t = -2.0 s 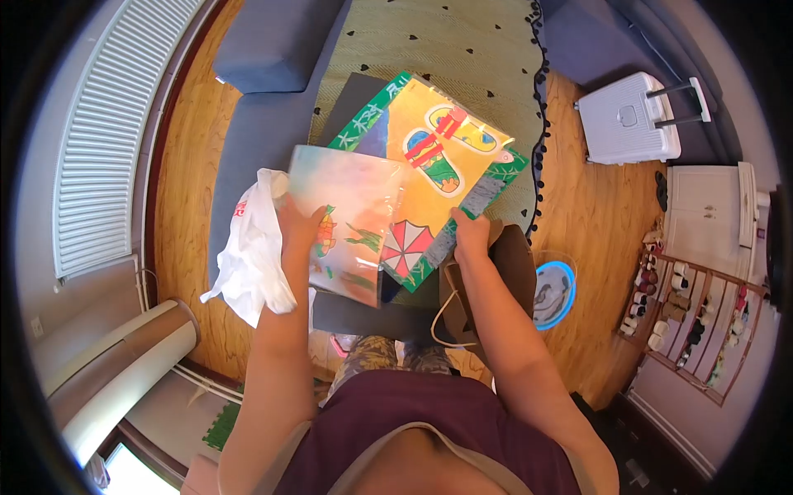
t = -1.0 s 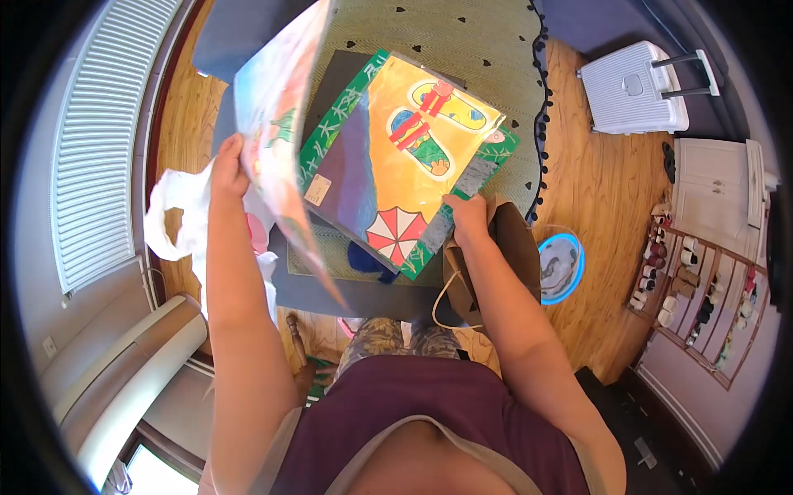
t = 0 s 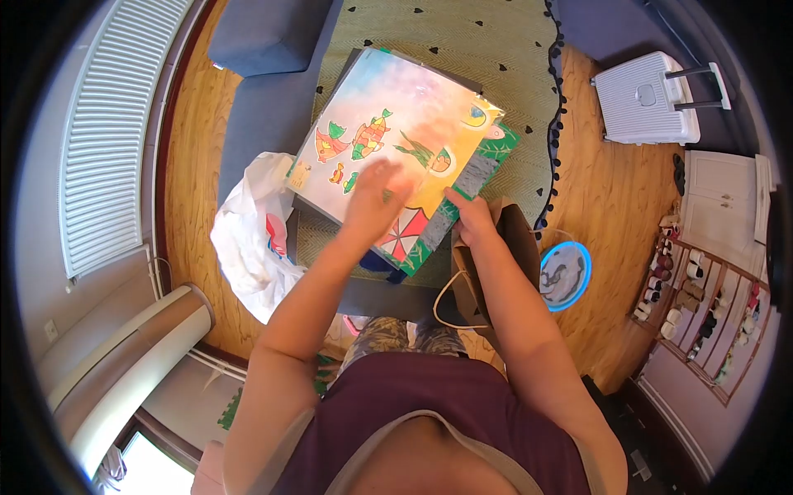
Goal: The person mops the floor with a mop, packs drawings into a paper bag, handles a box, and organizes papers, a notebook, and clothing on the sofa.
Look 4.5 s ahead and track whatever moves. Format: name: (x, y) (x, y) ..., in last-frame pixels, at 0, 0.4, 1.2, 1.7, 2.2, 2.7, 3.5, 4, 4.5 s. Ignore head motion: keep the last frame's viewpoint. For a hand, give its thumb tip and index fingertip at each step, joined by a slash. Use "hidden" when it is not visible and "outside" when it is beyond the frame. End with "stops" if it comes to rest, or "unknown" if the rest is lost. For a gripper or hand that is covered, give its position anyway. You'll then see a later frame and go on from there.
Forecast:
fish drawing in a clear sleeve: (384, 134) (418, 158) (645, 182) (664, 360) (644, 391) (602, 329) (598, 321) (490, 240) (526, 321)
stack of colorful drawings with green backing: (440, 198) (354, 120) (646, 262) (631, 264) (622, 342) (642, 324) (637, 297) (535, 269) (553, 321)
brown paper bag with black logo: (502, 270) (502, 270) (502, 270) (459, 317) (476, 283) (468, 260) (467, 243) (469, 251) (471, 258)
left hand: (397, 180)/(390, 158) (419, 199)/(414, 168) (513, 335)/(526, 302) (524, 292)/(507, 292) (541, 295)/(521, 303) (506, 301)/(499, 289) (500, 379)/(504, 374) (505, 380)/(508, 372) (515, 408)/(516, 402)
right hand: (446, 191)/(447, 190) (445, 186)/(445, 185) (630, 230)/(640, 216) (633, 419)/(642, 409) (616, 433)/(617, 430) (591, 373)/(597, 362) (604, 351)/(622, 339) (527, 363)/(548, 341) (650, 370)/(658, 316)

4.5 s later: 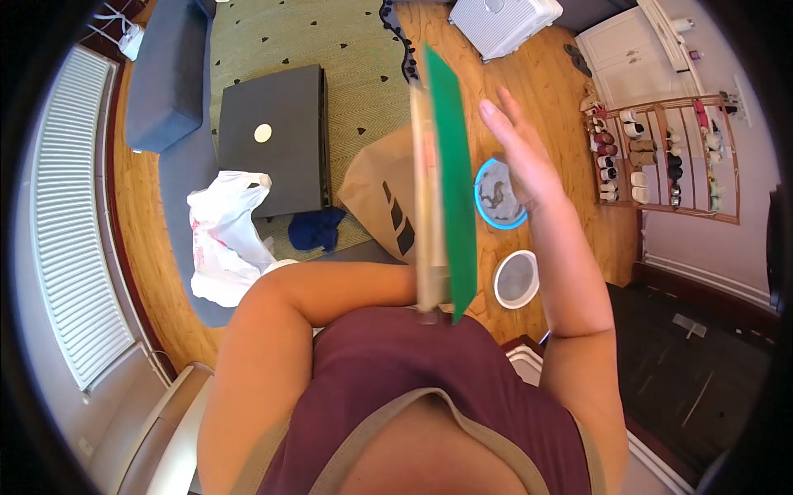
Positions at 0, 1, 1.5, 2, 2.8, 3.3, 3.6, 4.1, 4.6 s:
fish drawing in a clear sleeve: (423, 198) (522, 247) (493, 243) (459, 205) (510, 232) (474, 248) (485, 243) hidden hidden
stack of colorful drawings with green backing: (449, 186) (576, 206) (550, 182) (529, 185) (500, 186) (450, 200) (522, 241) (507, 271) (480, 251)
brown paper bag with black logo: (384, 198) (463, 184) (409, 150) (424, 109) (462, 205) (427, 266) (425, 253) (412, 246) (389, 252)
left hand: (469, 286)/(468, 281) (449, 239)/(469, 227) (488, 158)/(490, 158) (460, 161)/(466, 151) (470, 254)/(484, 221) (400, 229)/(402, 226) (413, 260)/(415, 256) (419, 309)/(419, 301) (404, 309)/(410, 303)
right hand: (481, 106)/(502, 97) (567, 261)/(562, 249) (544, 260)/(533, 240) (489, 223)/(492, 207) (537, 247)/(526, 211) (487, 239)/(487, 210) (461, 263)/(450, 248) (391, 260)/(387, 255) (376, 271)/(373, 267)

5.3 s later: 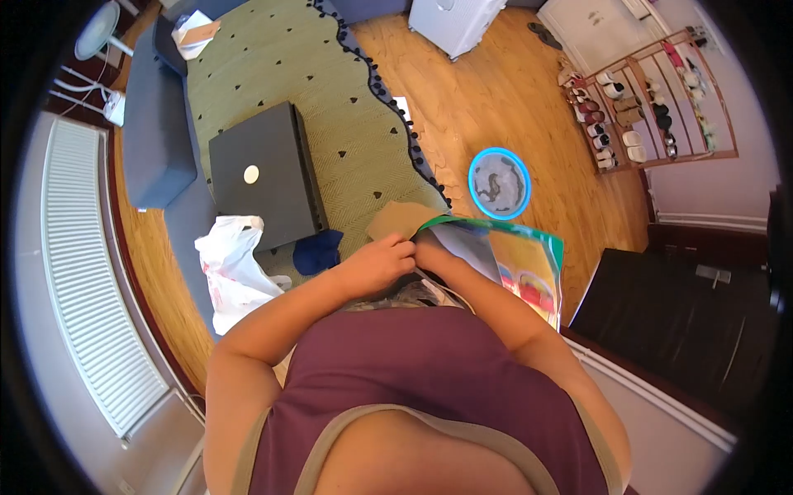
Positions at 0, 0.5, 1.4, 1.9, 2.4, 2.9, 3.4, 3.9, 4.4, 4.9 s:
fish drawing in a clear sleeve: (471, 251) (454, 245) (443, 258) hidden hidden hidden hidden hidden hidden hidden
stack of colorful drawings with green backing: (514, 262) (499, 216) (452, 249) (423, 233) (447, 258) (437, 267) (416, 277) (419, 268) (445, 235) (437, 230)
brown paper bag with black logo: (406, 225) (432, 271) (437, 269) (417, 248) (449, 252) (434, 251) (418, 253) (425, 246) (435, 263) (434, 263)
left hand: (400, 274)/(410, 269) (389, 257)/(389, 251) (390, 260)/(391, 252) (394, 251)/(398, 239) (417, 259)/(425, 252) (406, 263)/(413, 258) (387, 289)/(400, 270) (425, 282)/(433, 266) (410, 242)/(408, 233) (425, 231)/(416, 228)
right hand: (400, 251)/(397, 247) (484, 236)/(492, 210) (472, 253)/(468, 241) (459, 266)/(451, 252) (519, 275)/(519, 264) (485, 306)/(491, 282) (477, 292)/(479, 278) (481, 274)/(484, 276) (474, 252)/(477, 253) (449, 245)/(456, 241)

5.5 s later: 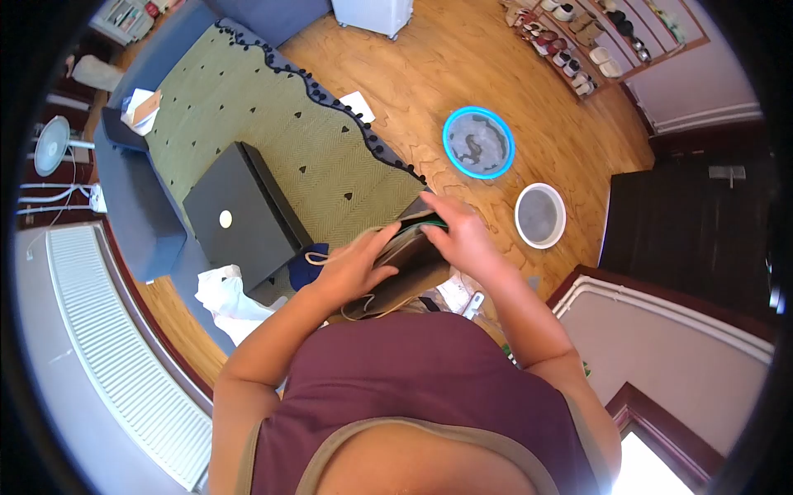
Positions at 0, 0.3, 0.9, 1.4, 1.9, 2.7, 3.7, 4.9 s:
stack of colorful drawings with green backing: (409, 233) (402, 263) (395, 246) (333, 231) (373, 120) (422, 190) (412, 186) hidden
brown paper bag with black logo: (399, 266) (387, 249) (347, 270) (290, 270) (308, 203) (351, 204) (343, 181) (343, 181)
left hand: (392, 263)/(392, 228) (352, 306)/(360, 281) (346, 281)/(336, 273) (299, 251)/(285, 236) (270, 294)/(261, 285) (295, 241)/(261, 240) (247, 269)/(220, 263) (207, 353)/(201, 353)
right hand: (426, 229)/(428, 196) (477, 246)/(472, 232) (470, 256)/(470, 222) (426, 237)/(404, 214) (409, 163)/(402, 160) (420, 226)/(424, 221) (381, 211)/(381, 209) (276, 218)/(287, 215)

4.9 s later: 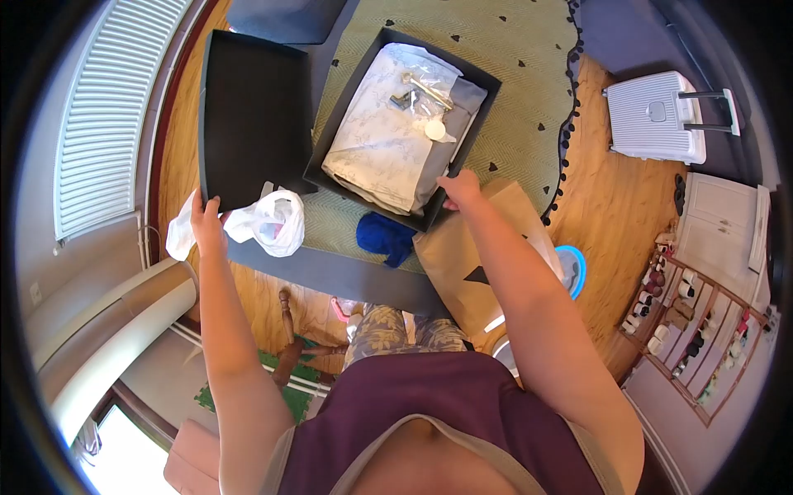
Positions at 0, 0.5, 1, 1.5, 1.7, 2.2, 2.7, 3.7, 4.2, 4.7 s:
black box with hinged lid: (399, 130) (424, 127) (472, 171) (434, 219) (437, 217) (435, 219) (436, 219) (435, 216) (456, 193) (428, 185)
small clear bag of metal hardware: (419, 95) (419, 95) (419, 95) (429, 171) (437, 179) (417, 191) (412, 189) (428, 198) (428, 198) hidden
left hand: (214, 199)/(205, 184) (227, 225)/(222, 202) (323, 232)/(318, 218) (409, 189)/(417, 162) (417, 197)/(429, 162) (400, 194)/(403, 192) (401, 193)/(405, 199) (336, 200)/(321, 185) (278, 186)/(281, 176) (435, 248)/(444, 231)
right hand: (440, 181)/(448, 189) (502, 180)/(503, 179) (551, 254)/(546, 246) (497, 266)/(501, 263) (497, 265)/(502, 262) (496, 264)/(500, 262) (497, 263)/(503, 264) (507, 265)/(511, 261) (524, 248)/(524, 244) (500, 240)/(511, 229)

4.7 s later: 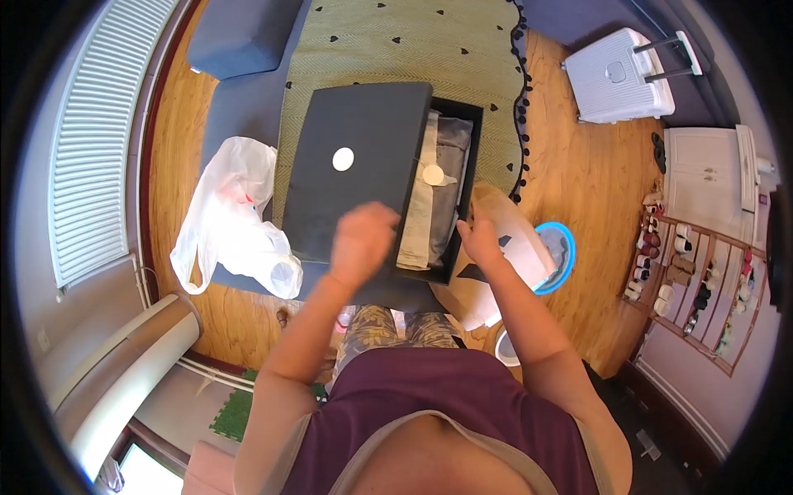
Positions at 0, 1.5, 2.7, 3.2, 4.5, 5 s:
black box with hinged lid: (378, 179) (405, 186) (413, 191) (460, 197) (248, 53) hidden
left hand: (389, 235)/(393, 217) (346, 211)/(334, 202) (339, 224)/(346, 221) (324, 205)/(349, 201) (398, 218)/(398, 226) unknown
right hand: (461, 221)/(472, 209) (454, 229)/(470, 218) (467, 232)/(452, 229) (500, 266)/(492, 243) (289, 8)/(292, 22) unknown

